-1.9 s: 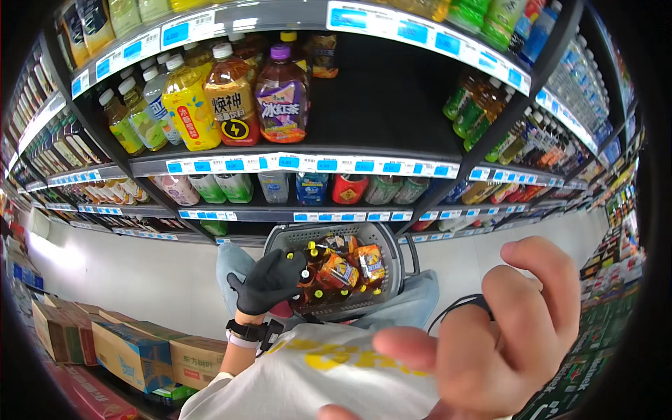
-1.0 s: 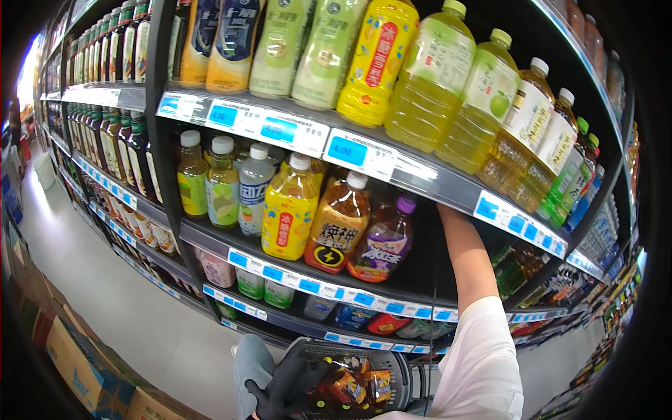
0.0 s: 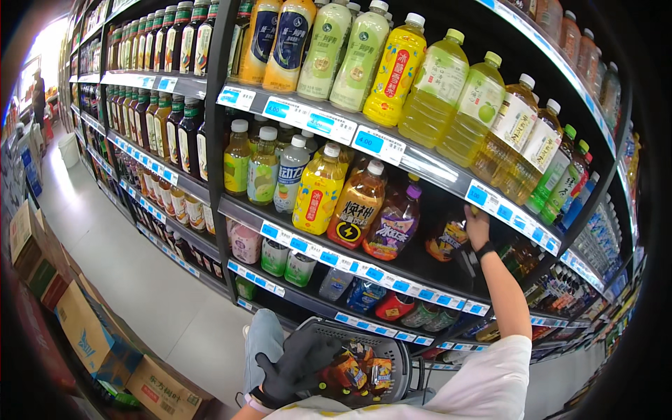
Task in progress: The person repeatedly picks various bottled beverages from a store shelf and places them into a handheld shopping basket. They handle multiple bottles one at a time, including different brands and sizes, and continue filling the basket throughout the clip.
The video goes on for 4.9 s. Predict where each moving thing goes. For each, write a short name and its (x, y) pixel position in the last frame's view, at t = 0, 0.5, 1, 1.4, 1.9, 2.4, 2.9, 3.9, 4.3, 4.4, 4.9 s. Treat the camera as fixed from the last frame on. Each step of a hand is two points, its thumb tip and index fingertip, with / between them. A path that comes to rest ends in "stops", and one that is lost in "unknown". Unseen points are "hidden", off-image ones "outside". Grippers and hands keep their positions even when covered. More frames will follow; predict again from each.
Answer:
dark gray cleaning cloth: (297, 362) (341, 367) (348, 373) (364, 399) (356, 399) (348, 381) (327, 359) (358, 366) (352, 374) (352, 377) (331, 373)
yellow-capped iced tea bottle: (448, 237) (470, 307) (421, 378) (435, 382) (432, 372) (443, 366) (411, 378) (449, 358) (443, 383) (439, 383) (424, 378)
left hand: (321, 368)/(320, 352) (370, 383)/(370, 370) (390, 395)/(385, 361) (390, 391)/(394, 362) (380, 390)/(383, 367) (382, 378)/(384, 356) (356, 362)/(364, 351) (378, 369)/(384, 339) (370, 378)/(381, 352) (372, 382)/(382, 357) (366, 379)/(355, 353)
right hand: (465, 207)/(469, 203) (492, 294)/(497, 286) (421, 383)/(446, 340) (427, 414)/(453, 355) (404, 394)/(439, 358) (392, 401)/(451, 350) (371, 397)/(405, 347) (382, 386)/(426, 345) (375, 413)/(399, 360) (367, 412)/(388, 364) (353, 402)/(390, 361)

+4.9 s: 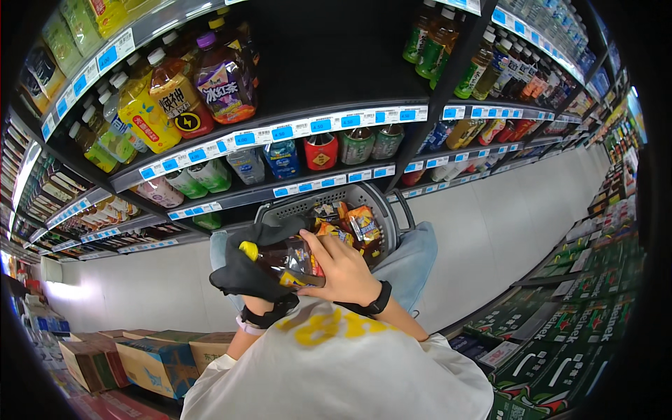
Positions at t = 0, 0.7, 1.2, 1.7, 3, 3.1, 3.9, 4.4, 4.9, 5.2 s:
dark gray cleaning cloth: (250, 273) (255, 251) (246, 244) (246, 275) (211, 276) (216, 272) (233, 259) (241, 268) (241, 275) (233, 273)
yellow-capped iced tea bottle: (290, 262) (289, 284) (267, 278) (301, 258) (308, 273) stops
purple-capped iced tea bottle: (225, 82) (225, 82) (225, 82) (225, 82) (225, 82) (225, 82) (225, 82) (225, 82) (235, 79) (237, 75)
left hand: (296, 261)/(263, 239) (295, 273)/(297, 246) (250, 248)/(283, 245) (262, 267)/(261, 255) (252, 277)/(229, 252) (253, 275)/(232, 251) (268, 263)/(262, 243) (273, 267)/(264, 245) (272, 270)/(260, 244) (265, 275)/(251, 252)
right hand: (303, 292)/(305, 230) (306, 297)/(304, 251) (282, 308)/(277, 247) (316, 244)/(315, 231) (318, 249)/(313, 255) (317, 249)/(312, 254) (322, 234)/(320, 234) (231, 92)/(247, 43) (232, 92)/(247, 59) (241, 103)/(256, 52)

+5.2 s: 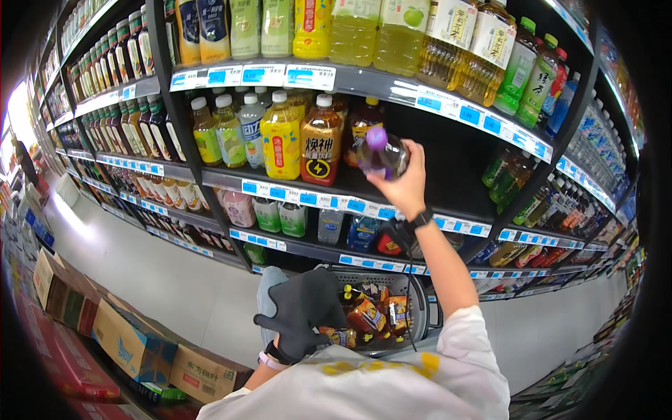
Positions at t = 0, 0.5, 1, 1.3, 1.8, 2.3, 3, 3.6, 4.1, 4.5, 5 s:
dark gray cleaning cloth: (302, 308) (320, 297) (311, 271) (318, 281) (338, 303) (331, 297) (345, 312) (345, 337) (340, 324) (334, 305) (314, 297)
purple-capped iced tea bottle: (383, 155) (357, 285) (363, 283) (375, 295) (371, 312) (387, 305) (400, 301) (370, 293) (394, 316) (390, 294) (364, 295)
left hand: (331, 320)/(328, 297) (335, 291)/(336, 271) (308, 256)/(332, 241) (322, 270)/(334, 255) (343, 287)/(350, 270) (353, 291)/(349, 275) (390, 318)/(389, 284) (375, 333)/(368, 283) (370, 339)/(373, 299) (375, 300)/(367, 262) (337, 300)/(330, 282)
right hand: (372, 176)/(401, 143) (359, 302)/(372, 265) (365, 311)/(404, 268) (378, 328)/(419, 278) (400, 301)/(383, 290) (402, 332)/(432, 286) (437, 309)/(408, 287) (380, 338)/(408, 292) (409, 315)/(406, 299) (425, 313)/(429, 295) (390, 325)/(391, 317)

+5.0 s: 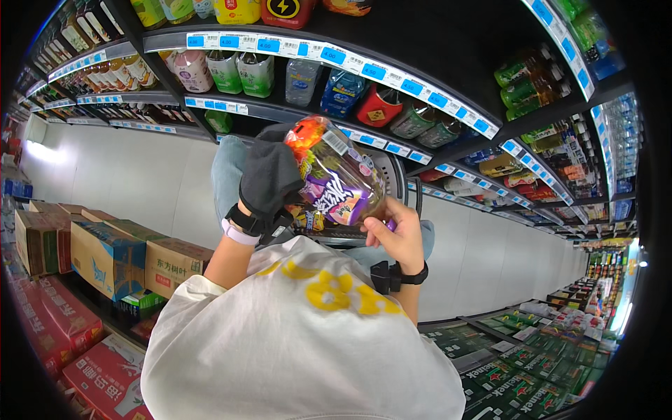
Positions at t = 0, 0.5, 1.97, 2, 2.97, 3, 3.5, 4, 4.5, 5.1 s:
dark gray cleaning cloth: (270, 173) (211, 151) (183, 163) (183, 162) (173, 192) (173, 191) (182, 194) (253, 178) (269, 203) (274, 198)
purple-capped iced tea bottle: (334, 175) (341, 185) (300, 173) (300, 173) (300, 173) (300, 173) (300, 173) (300, 173) hidden hidden
yellow-capped iced tea bottle: (348, 5) (348, 5) (348, 5) (348, 5) outside outside outside (372, 46) (316, 129) (361, 175)
left hand: (300, 178)/(291, 154) (193, 151)/(191, 130) (217, 144)/(209, 124) (219, 143)/(212, 124) (210, 197)/(191, 161) (209, 199)/(190, 163) (212, 190)/(202, 171) (287, 205)/(282, 180) (317, 177)/(310, 148) (318, 182)/(313, 151)
right hand: (364, 220)/(365, 208) (372, 194)/(371, 208) (325, 187)/(316, 190) (327, 187)/(318, 189) outside outside outside (372, 89)/(409, 30) (329, 189)/(322, 163) (376, 214)/(452, 199)

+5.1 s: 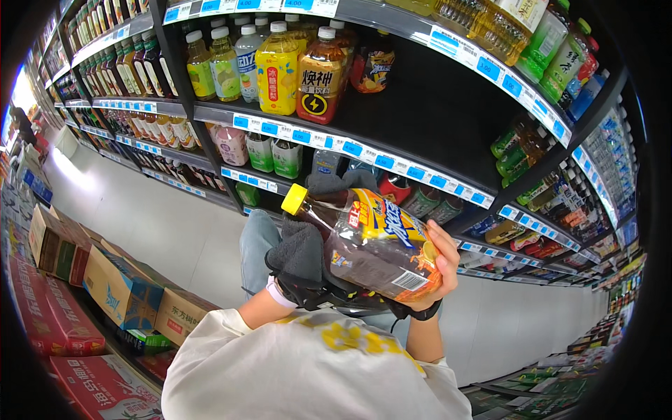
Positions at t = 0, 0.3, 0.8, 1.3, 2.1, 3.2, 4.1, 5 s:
dark gray cleaning cloth: (302, 260) (317, 264) (326, 252) (309, 226) (337, 301) (328, 254) (285, 246) (222, 257)
yellow-capped iced tea bottle: (370, 241) (383, 249) (389, 255) (388, 262) (380, 251) (390, 296) (400, 251) (317, 263)
left hand: (338, 249)/(335, 226) (345, 260)/(345, 232) (356, 247)/(353, 213) (330, 234)/(326, 205) (364, 304)/(374, 280) (352, 264)/(369, 244) (291, 243)/(289, 224) (198, 248)/(210, 235)
right hand: (382, 275)/(439, 257) (405, 295)/(422, 238) (407, 280)/(408, 247) (373, 307)/(422, 264) (377, 303)/(415, 242) (366, 290)/(390, 275) (383, 265)/(402, 251) (315, 269)/(314, 269)

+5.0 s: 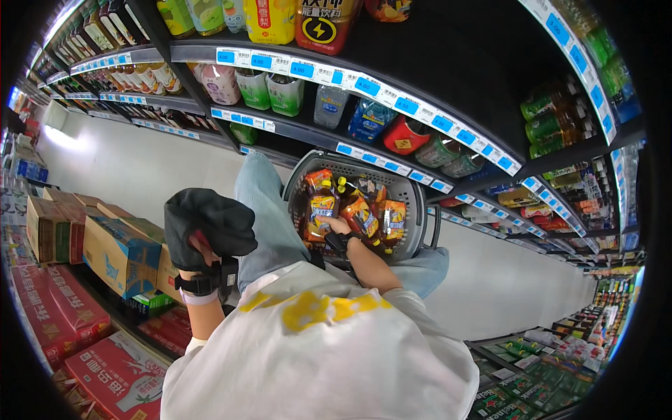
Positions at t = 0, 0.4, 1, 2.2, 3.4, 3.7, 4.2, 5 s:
dark gray cleaning cloth: (210, 224) (224, 215) (233, 217) (232, 232) (322, 199) (351, 225) (330, 201) (358, 227)
yellow-capped iced tea bottle: (388, 8) (388, 8) (388, 8) outside (480, 179) (431, 200) (421, 188) (384, 253)
left hand: (181, 218)/(195, 198) (194, 209)/(211, 190) (201, 200)/(226, 189) (243, 224)/(241, 204) (374, 188)/(373, 166) (372, 202)/(392, 173) (371, 201)/(373, 183) (364, 261)/(368, 225)
right hand: (317, 216)/(317, 215) (318, 217)/(324, 219) (343, 205)/(347, 207) outside (510, 133)/(515, 98) (410, 221)/(479, 134) (383, 226)/(430, 183) (374, 271)/(405, 211)

